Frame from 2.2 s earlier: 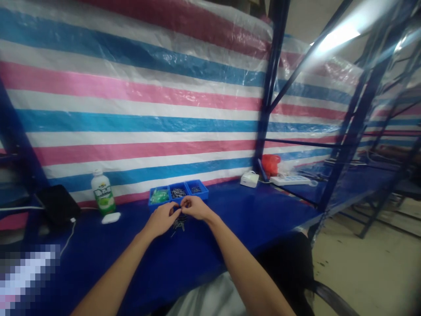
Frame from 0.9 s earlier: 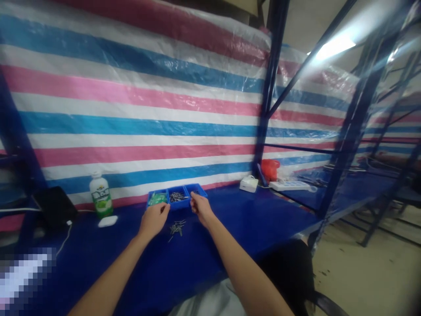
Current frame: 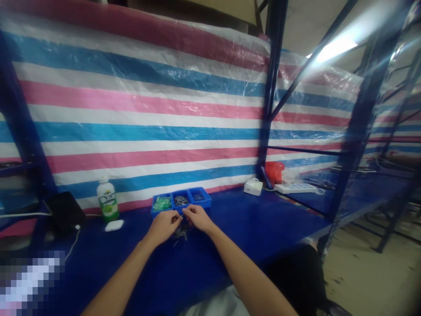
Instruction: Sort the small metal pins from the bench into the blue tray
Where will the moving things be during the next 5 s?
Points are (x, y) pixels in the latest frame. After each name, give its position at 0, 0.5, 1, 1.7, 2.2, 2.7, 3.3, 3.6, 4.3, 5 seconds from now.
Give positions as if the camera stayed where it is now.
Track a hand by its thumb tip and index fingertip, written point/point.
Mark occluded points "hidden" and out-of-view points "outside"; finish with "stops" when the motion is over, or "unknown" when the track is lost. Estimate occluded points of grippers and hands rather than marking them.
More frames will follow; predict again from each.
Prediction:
small metal pin: (182, 214) (184, 212) (191, 198) hidden hidden hidden hidden hidden hidden hidden
small metal pin: hidden hidden hidden hidden hidden hidden hidden hidden (184, 215) (189, 207)
left hand: (180, 218)/(179, 223) (183, 214)/(179, 220) (181, 218)/(181, 222) (175, 222)/(178, 222) (187, 230)/(186, 220) (188, 235)/(187, 228) (186, 232)/(186, 227) (185, 225)/(186, 226) (183, 219)/(183, 222) (178, 210)/(179, 214)
right hand: (183, 210)/(186, 216) (186, 209)/(185, 210) (196, 196)/(193, 197) (187, 218)/(183, 220) (190, 227)/(187, 227) (188, 226)/(188, 227) (189, 225)/(186, 225) (189, 223)/(188, 224) (186, 216)/(183, 214) (189, 205)/(193, 214)

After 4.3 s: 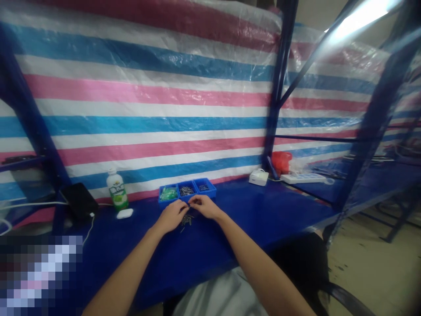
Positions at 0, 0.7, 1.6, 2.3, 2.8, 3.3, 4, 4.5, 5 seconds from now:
small metal pin: (189, 205) (194, 196) hidden hidden hidden hidden hidden hidden hidden
small metal pin: hidden hidden (190, 214) (196, 195) hidden hidden hidden hidden hidden
small metal pin: hidden hidden hidden hidden hidden hidden (191, 215) (198, 202) (198, 199)
left hand: (188, 207)/(189, 210) (183, 199)/(185, 203) (187, 214)/(187, 213) (187, 214)/(187, 213) (187, 215)/(187, 213) (186, 214)/(188, 215) (182, 213)/(185, 215) stops
right hand: (192, 205)/(188, 203) (194, 194)/(198, 203) (192, 214)/(192, 215) (197, 195)/(196, 192) (210, 185)/(208, 189) (191, 214)/(191, 212) (195, 213)/(192, 214) (200, 200)/(197, 200) (200, 202)/(197, 200)

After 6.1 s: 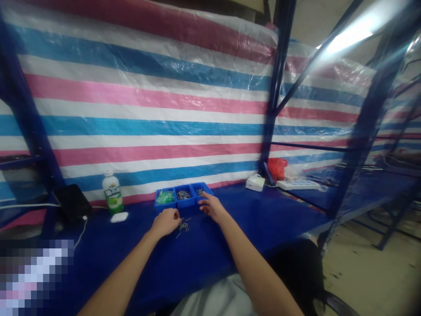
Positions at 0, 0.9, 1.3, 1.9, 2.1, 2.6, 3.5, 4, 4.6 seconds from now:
small metal pin: hidden hidden hidden (183, 213) (183, 214) (183, 207) (194, 203) hidden hidden
left hand: (178, 219)/(178, 220) (181, 218)/(182, 219) (181, 218)/(182, 219) (182, 216)/(182, 217) (181, 215)/(182, 217) (183, 207)/(184, 210) (181, 214)/(183, 215) (183, 221)/(186, 221) (186, 210)/(188, 213)
right hand: (202, 194)/(200, 198) (187, 218)/(185, 218) unknown

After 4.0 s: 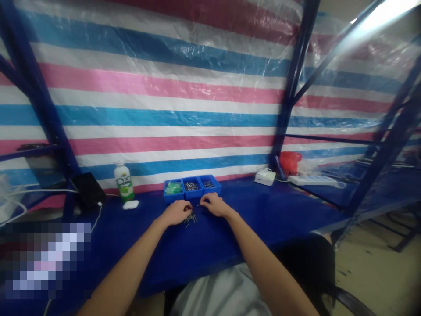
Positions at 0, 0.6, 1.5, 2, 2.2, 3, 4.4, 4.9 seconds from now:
small metal pin: hidden hidden hidden (189, 212) (190, 211) (192, 199) hidden hidden
left hand: (191, 210)/(193, 211) (194, 200)/(195, 203) (183, 210)/(189, 209) (184, 213)/(190, 210) (182, 211)/(188, 210) (191, 201)/(190, 199) (187, 203)/(188, 202) (189, 209)/(192, 211)
right hand: (202, 204)/(200, 205) (196, 199)/(194, 197) (194, 206)/(193, 206) (191, 213)/(190, 212) (191, 211)/(191, 210) (193, 198)/(195, 205) (203, 201)/(201, 200) (198, 211)/(193, 211)

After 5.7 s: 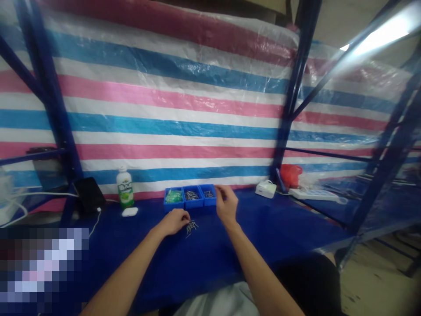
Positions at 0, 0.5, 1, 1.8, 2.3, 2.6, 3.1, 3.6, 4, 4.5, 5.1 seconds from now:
small metal pin: (215, 186) (198, 201) (196, 207) hidden hidden hidden hidden hidden hidden hidden hidden
small metal pin: hidden hidden hidden hidden hidden (196, 224) (199, 212) (205, 200) (212, 196) hidden hidden
left hand: (189, 220)/(190, 221) (189, 209)/(191, 210) (194, 209)/(195, 210) (188, 200)/(189, 204) (192, 208)/(193, 211) (193, 228)/(193, 221) (195, 223)/(194, 221) stops
right hand: (216, 189)/(213, 186) (202, 203)/(200, 203) (198, 202)/(199, 211) (221, 194)/(221, 197) (207, 201)/(205, 204) (198, 224)/(196, 224) (200, 210)/(200, 212) (207, 201)/(205, 198) (211, 195)/(213, 201) (205, 212)/(202, 212) (213, 213)/(209, 212)

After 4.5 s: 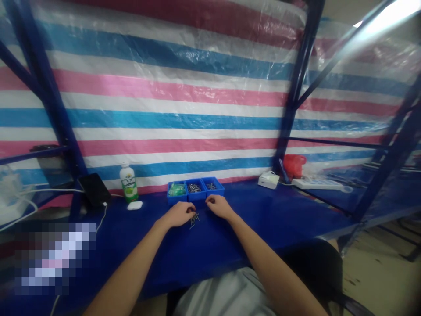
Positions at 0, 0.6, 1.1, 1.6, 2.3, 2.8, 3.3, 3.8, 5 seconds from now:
small metal pin: hidden hidden (209, 204) (198, 199) (198, 202) (215, 185) hidden hidden hidden
small metal pin: hidden hidden hidden hidden hidden hidden hidden (196, 214) (200, 202)
left hand: (195, 213)/(197, 212) (196, 214)/(196, 214) (196, 214)/(197, 213) (203, 207)/(202, 209) (198, 202)/(198, 205) (189, 188)/(193, 191) (191, 204)/(192, 206) (193, 214)/(195, 216) (200, 205)/(200, 210)
right hand: (208, 204)/(204, 204) (215, 205)/(212, 205) (214, 203)/(208, 205) (200, 199)/(197, 197) (201, 200)/(199, 200) (217, 183)/(216, 190) (201, 209)/(197, 207) (198, 213)/(195, 214) (201, 198)/(200, 197)

